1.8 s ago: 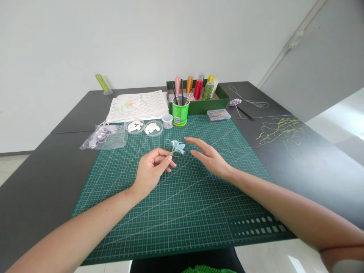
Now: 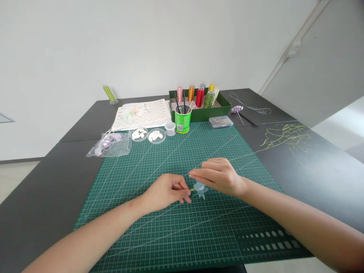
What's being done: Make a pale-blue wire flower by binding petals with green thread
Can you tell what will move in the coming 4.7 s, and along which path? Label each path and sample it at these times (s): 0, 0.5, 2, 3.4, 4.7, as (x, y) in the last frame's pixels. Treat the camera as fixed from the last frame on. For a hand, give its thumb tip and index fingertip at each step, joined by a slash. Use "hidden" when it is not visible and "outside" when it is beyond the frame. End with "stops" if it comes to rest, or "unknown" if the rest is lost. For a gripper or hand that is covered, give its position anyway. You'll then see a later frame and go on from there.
pale-blue wire flower: (199, 190) (203, 201) (196, 171) (179, 150) (189, 170)
left hand: (192, 193)/(188, 196) (196, 203)/(190, 206) (187, 177)/(183, 181) (171, 156)/(169, 162) (181, 172)/(178, 177)

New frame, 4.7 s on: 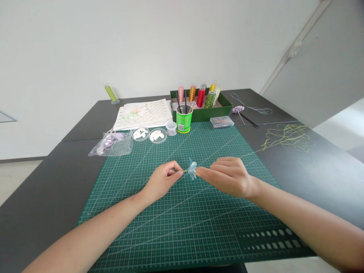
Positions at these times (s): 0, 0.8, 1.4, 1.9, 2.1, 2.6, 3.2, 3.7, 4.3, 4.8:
pale-blue wire flower: (192, 170) (204, 191) (209, 194) (206, 182) (202, 174) (189, 158) (186, 152) (188, 153) (198, 168) (205, 187)
green thread: (282, 138) (284, 140) (286, 142) (288, 142) (289, 142) (289, 141) (289, 139) (285, 138) (280, 141) (280, 143)
left hand: (184, 172)/(180, 177) (193, 190)/(189, 195) (197, 194)/(192, 199) (192, 184)/(187, 190) (189, 178)/(184, 186) (178, 165)/(176, 173) (176, 160)/(174, 166) (178, 160)/(176, 167) (187, 173)/(183, 178) (193, 187)/(188, 193)
right hand: (202, 175)/(197, 173) (203, 168)/(201, 168) (201, 164)/(199, 164) (200, 164)/(197, 166) (200, 164)/(197, 166) (198, 169)/(195, 168) (197, 177)/(197, 180) (198, 185)/(198, 189) (203, 182)/(202, 185) (205, 172)/(202, 174)

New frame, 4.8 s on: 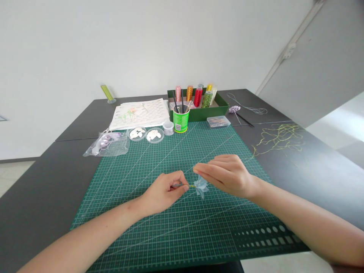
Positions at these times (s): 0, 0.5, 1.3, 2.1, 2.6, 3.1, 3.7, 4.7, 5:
pale-blue wire flower: (200, 186) (205, 195) (189, 159) (184, 154) (189, 162) (193, 169) (203, 190) (200, 176) (189, 160)
left hand: (189, 187)/(183, 192) (192, 195)/(185, 200) (177, 166)/(173, 174) (174, 160)/(172, 168) (179, 168)/(176, 174) (183, 175)/(179, 182) (191, 191)/(185, 198) (186, 180)/(180, 189) (177, 169)/(174, 177)
right hand: (200, 170)/(197, 173) (196, 165)/(195, 166) (192, 174)/(192, 177) (195, 182)/(189, 183) (197, 185)/(192, 184) (199, 181)/(195, 179) (197, 173)/(199, 173) (195, 166)/(195, 173) (193, 170)/(196, 177)

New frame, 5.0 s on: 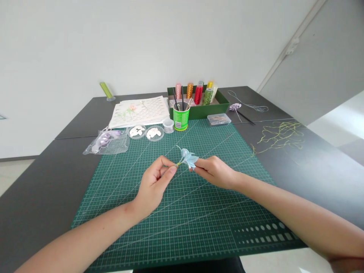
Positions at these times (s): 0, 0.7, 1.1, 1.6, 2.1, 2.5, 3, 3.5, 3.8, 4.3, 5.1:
pale-blue wire flower: (188, 158) (182, 151) (185, 155) (188, 160) (191, 166) (195, 173) (200, 182) (202, 181) (199, 173) (188, 158) (177, 148)
green thread: (279, 135) (278, 134) (274, 134) (271, 133) (270, 133) (269, 136) (271, 137) (274, 138) stops
left hand: (175, 166)/(173, 174) (172, 159)/(170, 167) (175, 161)/(172, 169) (177, 166)/(174, 173) (180, 170)/(176, 177) (184, 177)/(179, 183) (189, 184)/(183, 189) (191, 183)/(184, 189) (186, 177)/(181, 183) (177, 167)/(175, 174) (167, 156)/(169, 159)
right hand: (191, 167)/(195, 174) (190, 181)/(194, 184) (191, 186)/(197, 188) (194, 189)/(196, 195) (197, 176)/(195, 180) (192, 160)/(189, 161) (191, 157)/(188, 157) (189, 160)/(186, 162) (189, 164)/(187, 169) (187, 178)/(184, 184) (190, 159)/(188, 166)

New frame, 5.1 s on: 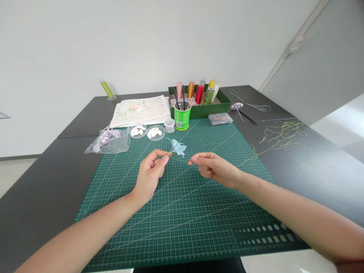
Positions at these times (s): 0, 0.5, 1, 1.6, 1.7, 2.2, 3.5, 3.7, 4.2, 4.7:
pale-blue wire flower: (177, 147) (170, 147) (173, 145) (172, 144) (170, 143) (173, 142) (178, 144) (180, 144) (179, 148) (193, 166)
green thread: (281, 135) (286, 142) (313, 136) (327, 135) (316, 135) (322, 128) (322, 128) (322, 128) (305, 132) (304, 135)
left hand: (168, 155)/(170, 159) (163, 156)/(163, 159) (165, 156)/(164, 159) (163, 155)/(163, 158) (161, 155)/(161, 157) (163, 153)/(164, 157) (167, 154)/(169, 156) (168, 154)/(170, 157) (168, 155)/(170, 159) (184, 169)/(180, 176)
right hand: (191, 158)/(189, 166) (207, 152)/(211, 157) (223, 134)/(214, 134) (216, 146)/(217, 153) (223, 145)/(224, 150) (215, 145)/(201, 142) (200, 172)/(193, 145) (187, 175)/(178, 158) (197, 182)/(183, 186) (205, 186)/(191, 192)

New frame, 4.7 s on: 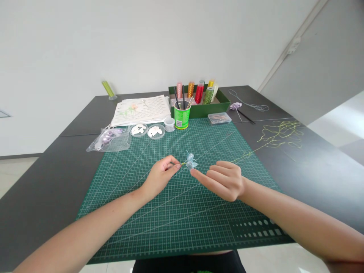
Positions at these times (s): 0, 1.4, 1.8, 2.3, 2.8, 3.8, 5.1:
pale-blue wire flower: (190, 162) (201, 178) (197, 168) (187, 153) (181, 147) (194, 169) (200, 177)
green thread: (279, 134) (272, 136) (273, 136) (272, 136) (269, 135) (265, 137) (270, 138)
left hand: (182, 163)/(178, 170) (191, 179)/(186, 182) (187, 171)/(181, 176) (178, 158)/(175, 165) (174, 153)/(172, 158) (187, 168)/(182, 174) (192, 178)/(186, 183)
right hand: (198, 177)/(186, 181) (192, 154)/(190, 156) (189, 158)/(189, 160) (187, 167)/(187, 171) (189, 171)/(187, 172) (196, 162)/(191, 163) (192, 159)/(192, 161)

